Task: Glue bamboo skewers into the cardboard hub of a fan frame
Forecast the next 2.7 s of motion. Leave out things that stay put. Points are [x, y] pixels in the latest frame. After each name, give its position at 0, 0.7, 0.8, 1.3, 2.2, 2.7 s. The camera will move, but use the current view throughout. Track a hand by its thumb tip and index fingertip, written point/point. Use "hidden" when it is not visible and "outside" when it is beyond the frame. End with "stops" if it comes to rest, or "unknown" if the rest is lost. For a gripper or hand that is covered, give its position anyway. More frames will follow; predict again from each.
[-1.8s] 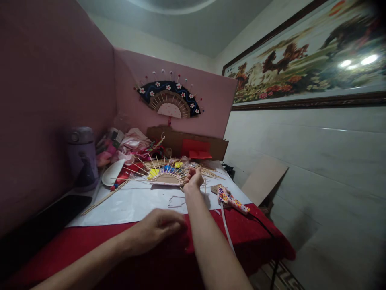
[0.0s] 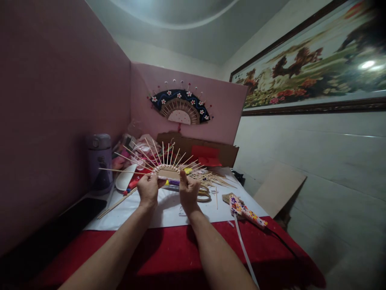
fan frame of bamboo skewers with cardboard hub: [168, 168] [173, 162] [174, 162] [176, 162] [170, 162] [173, 164]
left hand: [158, 172]/[157, 175] [160, 166]/[164, 170] [161, 167]/[165, 168] [166, 170]/[166, 167] [163, 168]/[164, 165] [167, 170]/[166, 167]
right hand: [182, 173]/[179, 188] [184, 168]/[183, 170] [183, 168]/[183, 171] [180, 170]/[180, 171] [188, 166]/[185, 173] [186, 167]/[184, 171]

